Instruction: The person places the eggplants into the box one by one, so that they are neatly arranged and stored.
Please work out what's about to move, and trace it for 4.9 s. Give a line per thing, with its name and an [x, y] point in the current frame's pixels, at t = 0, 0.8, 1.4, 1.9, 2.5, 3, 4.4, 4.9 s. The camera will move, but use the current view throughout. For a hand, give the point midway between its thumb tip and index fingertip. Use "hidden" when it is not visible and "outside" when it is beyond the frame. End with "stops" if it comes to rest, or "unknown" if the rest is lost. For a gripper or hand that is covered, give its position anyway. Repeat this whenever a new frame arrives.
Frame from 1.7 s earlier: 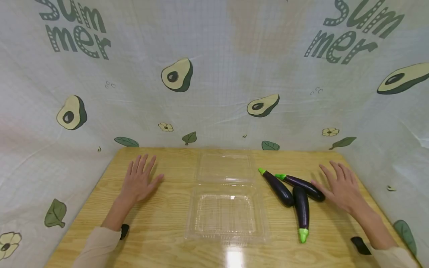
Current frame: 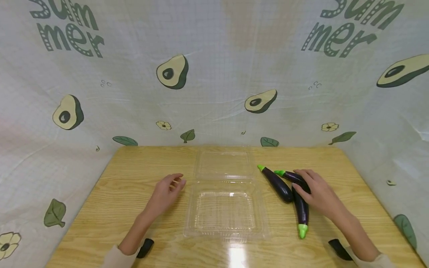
purple eggplant with green stem: [276, 184] [276, 184] [276, 183] [272, 182] [280, 177] [279, 174] [246, 186] [235, 195]
purple eggplant with green stem: [302, 209] [302, 209] [296, 217] [292, 206] stops
left hand: [184, 181] [193, 188] stops
right hand: [297, 181] [285, 189] [282, 190] [281, 189] [290, 186] [291, 184] [261, 194] [249, 201]

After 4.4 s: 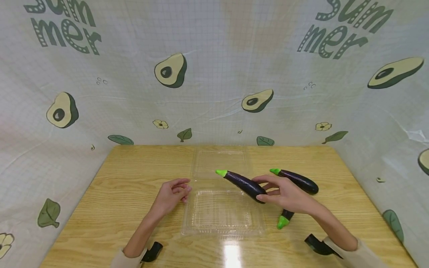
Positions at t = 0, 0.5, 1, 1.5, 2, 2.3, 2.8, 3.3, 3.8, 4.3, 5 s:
purple eggplant with green stem: [243, 184] [232, 193] [225, 202] [222, 213] [222, 217] stops
right hand: [258, 191] [246, 199] [239, 207] [235, 217] [233, 222] [234, 223] [239, 213] [251, 204] [267, 200] [278, 200] [290, 204]

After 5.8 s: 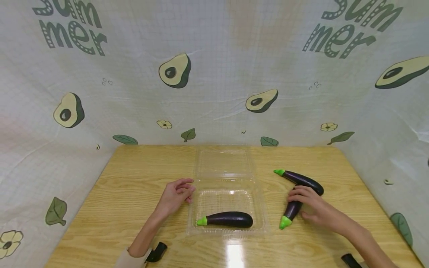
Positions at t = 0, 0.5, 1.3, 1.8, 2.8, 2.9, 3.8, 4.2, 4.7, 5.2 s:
purple eggplant with green stem: [294, 207] [292, 208] [294, 198] [290, 196] [278, 188] [276, 188] [255, 183] [246, 184] [235, 189] [228, 197]
right hand: [298, 210] [294, 211] [295, 202] [292, 199] [279, 190] [277, 190] [256, 186] [245, 187] [235, 192] [228, 201]

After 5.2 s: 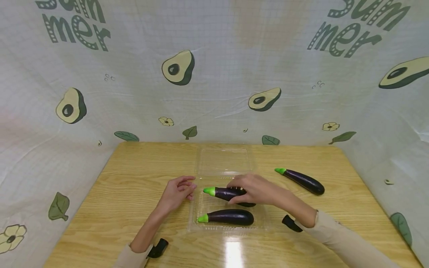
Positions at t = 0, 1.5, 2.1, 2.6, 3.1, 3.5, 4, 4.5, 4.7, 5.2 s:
purple eggplant with green stem: [230, 195] [228, 203] [231, 201] stops
right hand: [230, 199] [228, 206] [236, 199] [248, 190] [265, 182] [275, 180] [287, 178] [295, 178] [297, 179] [302, 180]

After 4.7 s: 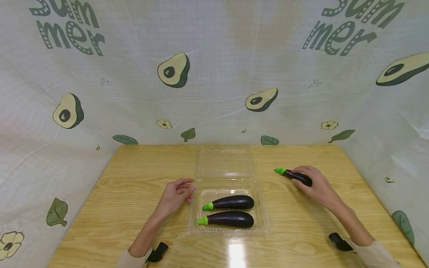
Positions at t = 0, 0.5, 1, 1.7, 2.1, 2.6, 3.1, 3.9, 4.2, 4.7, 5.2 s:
purple eggplant with green stem: [300, 178] [301, 178] [301, 178] [300, 179] [296, 178] [292, 176] [286, 175] [265, 174] [255, 175] [241, 178] [231, 182]
right hand: [296, 179] [301, 180] [302, 181] [302, 181] [300, 179] [295, 177] [288, 176] [267, 175] [257, 176] [244, 179] [233, 184]

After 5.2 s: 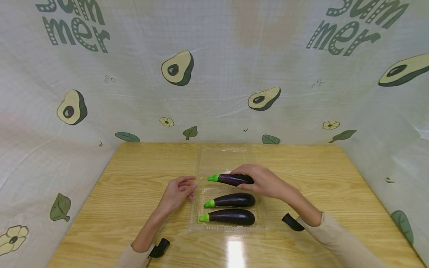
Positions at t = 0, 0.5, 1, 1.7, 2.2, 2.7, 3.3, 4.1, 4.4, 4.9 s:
purple eggplant with green stem: [233, 179] [232, 185] [232, 189] stops
left hand: [196, 184] [196, 184] [196, 184] [196, 184] [196, 183] [195, 176] [196, 167] [198, 166] stops
right hand: [235, 182] [232, 189] [232, 191] [234, 193] [240, 187] [251, 173] [258, 163] [259, 161] [260, 160] [262, 158]

